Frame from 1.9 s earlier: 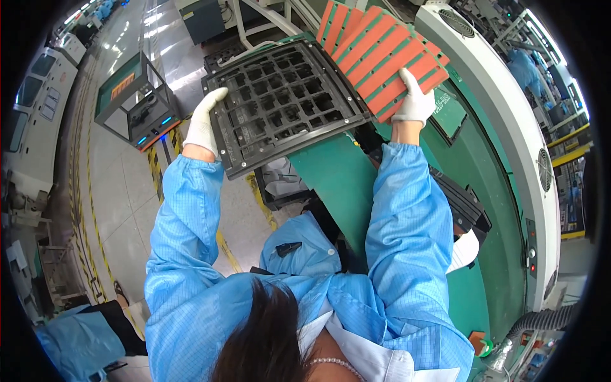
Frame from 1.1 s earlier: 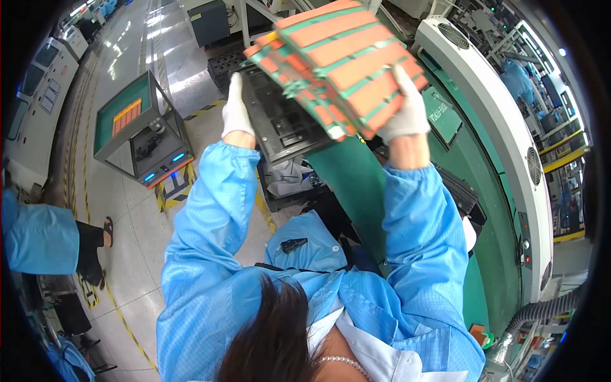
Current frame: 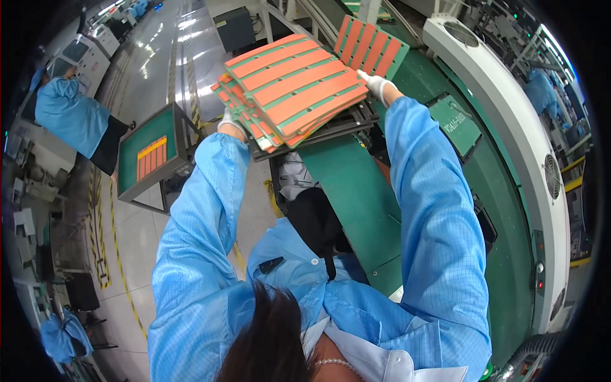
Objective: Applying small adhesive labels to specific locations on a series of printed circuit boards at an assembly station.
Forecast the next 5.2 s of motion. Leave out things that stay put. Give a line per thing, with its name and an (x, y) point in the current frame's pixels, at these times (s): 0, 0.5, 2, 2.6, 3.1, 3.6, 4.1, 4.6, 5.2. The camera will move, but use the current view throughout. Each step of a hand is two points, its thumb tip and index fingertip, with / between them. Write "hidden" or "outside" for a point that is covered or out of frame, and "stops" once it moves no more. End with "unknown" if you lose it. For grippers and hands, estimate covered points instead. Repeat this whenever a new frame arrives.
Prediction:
stack of black grid trays: (325, 129) (326, 149) (152, 110) (131, 123) (132, 120) (124, 104) stops
stack of orange-striped cover plates: (294, 88) (321, 127) (165, 160) (135, 161) (144, 156) (141, 142) (134, 124) (138, 103) (157, 46)
left hand: (233, 85)/(259, 84) (259, 114)/(275, 109) (127, 164)/(138, 162) (126, 156)/(135, 156) (139, 157)/(148, 158) (126, 168)/(135, 168) (142, 137)/(132, 144) (139, 116)/(131, 134) (140, 148)/(144, 157)
right hand: (366, 69)/(368, 80) (375, 95)/(378, 107) (236, 118)/(246, 125) (186, 129)/(201, 134) (188, 126)/(192, 126) (150, 145)/(166, 124) (152, 124)/(167, 108) (165, 112)/(176, 104) (249, 212)/(257, 214)

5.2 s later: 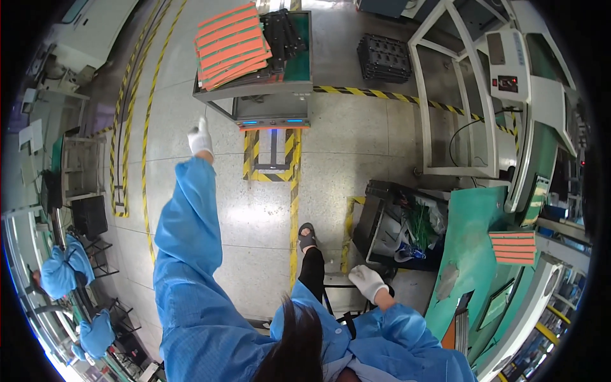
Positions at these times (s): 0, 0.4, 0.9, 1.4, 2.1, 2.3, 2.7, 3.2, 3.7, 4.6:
black grid carrier tray: (496, 308) (496, 308) (496, 308) (496, 308) (496, 308) (496, 308) (473, 320) (476, 334) (453, 370) (414, 283)
green lettered cover plate with orange-striped underside: (497, 308) (497, 308) (497, 308) (497, 308) (497, 308) (497, 308) (476, 321) (478, 337) (454, 374) (419, 291)
left hand: (196, 119)/(198, 129) (224, 128)/(234, 138) (259, 183)/(268, 189) (335, 248)/(333, 246) (470, 301)/(471, 293) (484, 297)/(480, 288) (471, 297)/(481, 295) (490, 313)/(487, 307) (457, 360)/(455, 348) (392, 310)/(385, 306)
right hand: (348, 276)/(350, 274) (354, 291)/(356, 287) (355, 298)/(356, 294) (380, 320)/(379, 311) (461, 374)/(459, 370) (465, 345)/(463, 343) (470, 324)/(469, 320) (480, 336)/(472, 337) (464, 373)/(456, 373) (442, 293)/(452, 284)

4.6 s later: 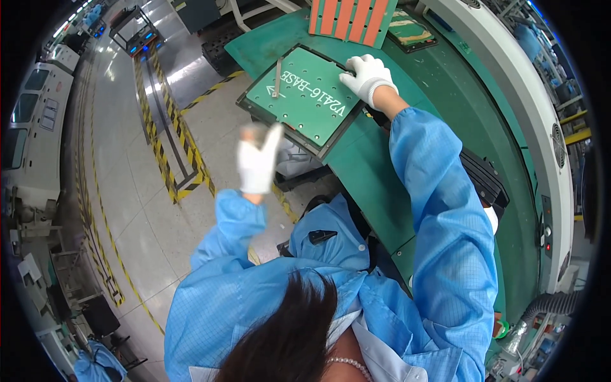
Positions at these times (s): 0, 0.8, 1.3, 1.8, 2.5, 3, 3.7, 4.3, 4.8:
black grid carrier tray: (302, 101) (309, 94) (306, 104) (310, 101) (313, 110) stops
green lettered cover plate with orange-striped underside: (304, 95) (307, 87) (334, 34) (353, 25) (355, 17) stops
green circuit board with red and white connectors: hidden hidden (308, 100) (308, 100) (306, 102) (362, 85) (460, 109) (394, 181) (447, 81)
left hand: (283, 130)/(269, 133) (244, 89)/(246, 85) (248, 93)/(248, 87) (250, 96)/(249, 87) (266, 105)/(264, 91) (318, 74)/(333, 62) (440, 89)/(445, 79) (366, 179)/(379, 161) (379, 120)/(393, 116)
right hand: (339, 77)/(347, 67) (283, 118)/(279, 108) (346, 29)/(357, 18) (365, 5)/outside (316, 87)/(321, 81) (386, 32)/(397, 30) (533, 243)/(527, 239) (505, 235)/(505, 226) (534, 115)/(528, 87)

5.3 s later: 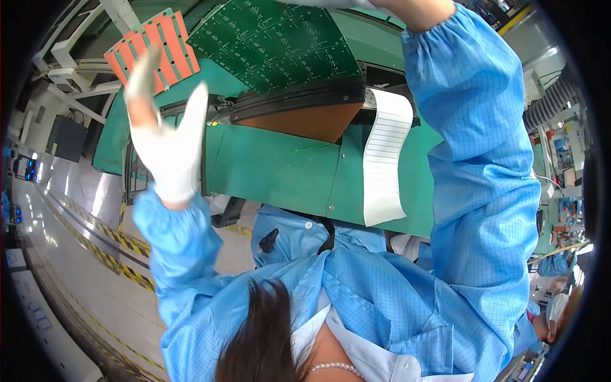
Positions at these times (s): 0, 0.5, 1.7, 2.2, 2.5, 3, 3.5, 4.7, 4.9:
green circuit board with red and white connectors: (277, 43) (278, 163) (451, 169) (451, 169) (451, 169) hidden hidden hidden hidden
black grid carrier tray: (221, 26) (221, 26) (221, 26) (220, 16) (246, 19) (298, 81) (153, 183) (171, 151) (163, 160)
taped green and orange cover plate: (220, 23) (220, 23) (220, 23) (218, 12) (245, 16) (286, 68) (147, 177) (170, 144) (160, 155)
left hand: (197, 82)/(166, 57) (265, 200)/(271, 179) (199, 45)/(209, 54) (230, 20)/(242, 9) (223, 11)/(225, 13) (240, 85)/(246, 77) (168, 182)/(164, 183) (173, 235)/(184, 223) (146, 197)/(149, 194)
right hand: outside (529, 90)/(496, 60) (479, 177)/(487, 171) (428, 170)/(422, 164) (437, 177)/(431, 173) (490, 208)/(473, 190) (466, 220)/(445, 190) (150, 99)/(174, 82) (145, 111)/(168, 96)

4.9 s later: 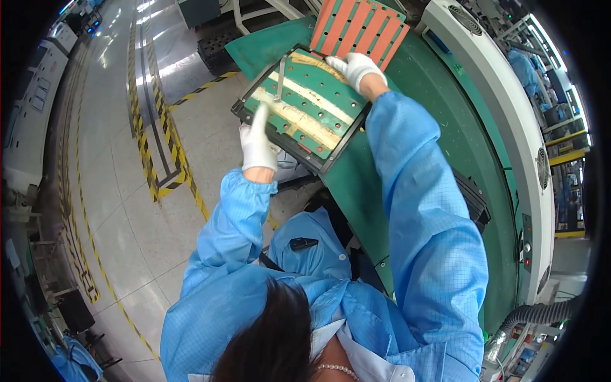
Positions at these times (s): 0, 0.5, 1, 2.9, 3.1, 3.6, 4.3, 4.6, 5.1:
taped green and orange cover plate: (307, 101) (298, 92) (302, 89) (354, 33) stops
green circuit board with red and white connectors: hidden hidden hidden (309, 93) (314, 89) (428, 125) (398, 184) (342, 91) (457, 142)
left hand: (263, 115)/(262, 113) (277, 72)/(248, 61) (254, 66)/(253, 61) (266, 88)/(265, 74) (296, 104)/(322, 89) (425, 123)/(444, 110) (394, 194)/(414, 184) (346, 157)/(356, 136) (355, 159)/(356, 148)
right hand: (327, 59)/(347, 68) (313, 78)/(325, 67) (284, 112)/(292, 87) (323, 79)/(332, 75) (332, 72)/(344, 64) (570, 281)/(573, 260) (501, 288)/(495, 284) (463, 248)/(480, 225) (521, 142)/(521, 122)

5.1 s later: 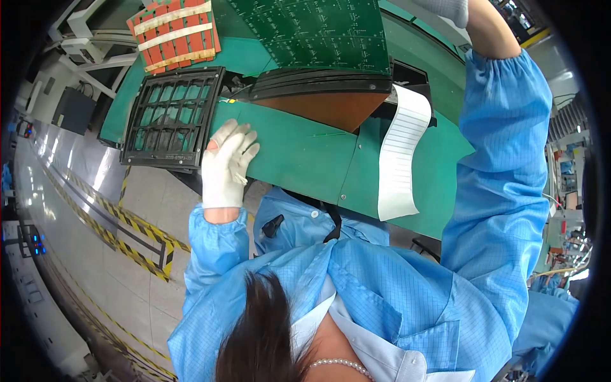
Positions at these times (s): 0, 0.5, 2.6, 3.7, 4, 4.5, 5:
green circuit board with red and white connectors: (315, 33) (308, 38) (326, 19) stops
black carrier tray with green lettered cover: hidden hidden outside outside outside (297, 4) (169, 100)
left hand: (235, 133)/(235, 122) (240, 145)/(240, 131) (240, 26)/(234, 23) outside outside outside (211, 72)/(196, 82)
right hand: outside outside (531, 165)/(521, 178) (518, 171)/(504, 167) (520, 188)/(507, 187) (529, 188)/(512, 188) (537, 192)/(518, 203)

